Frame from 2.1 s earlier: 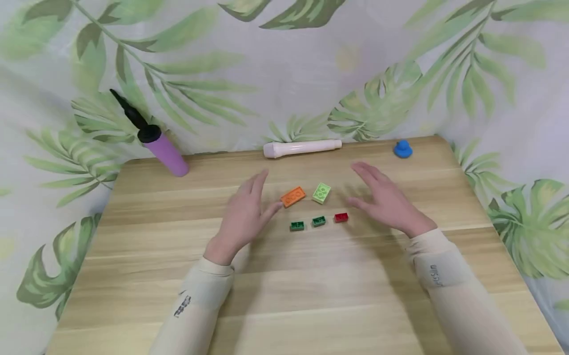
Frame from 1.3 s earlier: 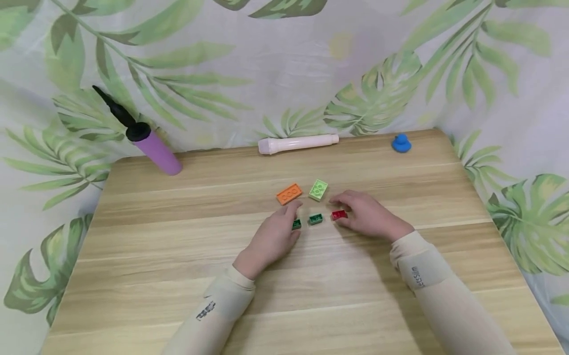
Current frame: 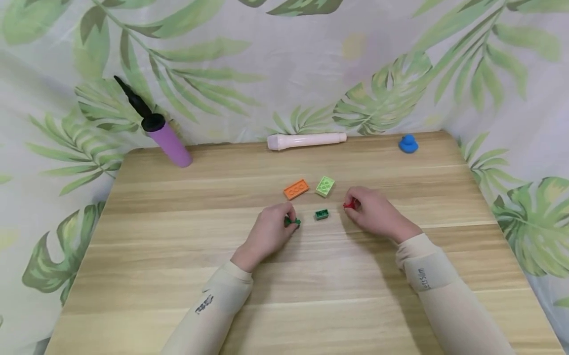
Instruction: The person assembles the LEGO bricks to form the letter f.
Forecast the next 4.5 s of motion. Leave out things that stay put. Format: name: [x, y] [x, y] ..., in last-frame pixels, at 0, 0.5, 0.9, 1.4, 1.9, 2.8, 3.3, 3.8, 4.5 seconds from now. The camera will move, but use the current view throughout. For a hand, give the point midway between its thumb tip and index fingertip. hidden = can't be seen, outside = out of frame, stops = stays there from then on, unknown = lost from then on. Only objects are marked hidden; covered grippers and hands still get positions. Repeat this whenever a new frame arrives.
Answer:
small red LEGO brick: [350, 204] [343, 198] [342, 193] [330, 195] [301, 211] [291, 225] stops
right hand: [335, 209] [330, 201] [330, 197] [317, 198] [289, 215] [281, 228] [281, 229] [289, 215] [323, 194]

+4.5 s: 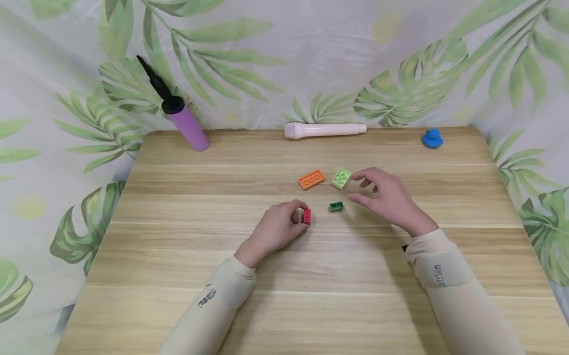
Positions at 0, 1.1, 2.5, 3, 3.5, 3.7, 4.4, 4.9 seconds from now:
orange LEGO brick: [311, 179] [311, 179] [311, 182] [323, 173] [334, 181] [337, 183] [317, 197] [312, 202]
left hand: [297, 217] [295, 219] [295, 213] [296, 213] [296, 213] [295, 213] [295, 207] [290, 205]
right hand: [339, 187] [328, 188] [301, 183] [311, 175] [321, 184] [321, 192] [302, 199] [298, 202]

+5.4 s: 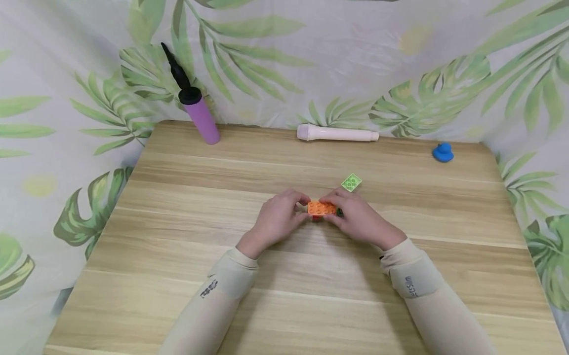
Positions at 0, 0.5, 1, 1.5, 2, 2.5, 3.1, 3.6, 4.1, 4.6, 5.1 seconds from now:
small dark green LEGO brick: [345, 211] [345, 211] [345, 211] [345, 211] [345, 211] [345, 211] [345, 211] [345, 211] [345, 211] [350, 196] [345, 193]
right hand: [310, 208] [310, 209] [311, 210] [310, 210] [309, 211] [310, 211] [341, 191] [354, 185] [331, 209] [331, 197] [329, 193]

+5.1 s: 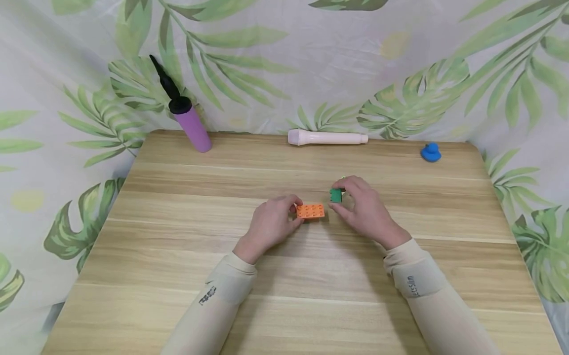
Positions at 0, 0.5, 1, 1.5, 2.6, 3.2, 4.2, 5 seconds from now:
small dark green LEGO brick: [335, 195] [338, 197] [324, 205] [308, 208] stops
right hand: [320, 196] [318, 198] [308, 208] [293, 211] [294, 211] [294, 211] [336, 192] [329, 186]

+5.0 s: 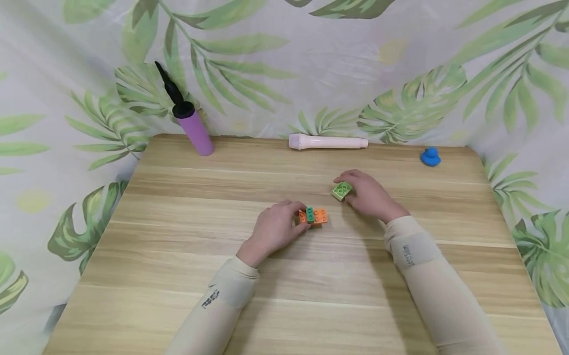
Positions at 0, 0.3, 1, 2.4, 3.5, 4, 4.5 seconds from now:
lime green LEGO brick: [342, 190] [342, 191] [340, 190] [319, 207] stops
right hand: [329, 189] [327, 189] [321, 188] [298, 208] [300, 212] stops

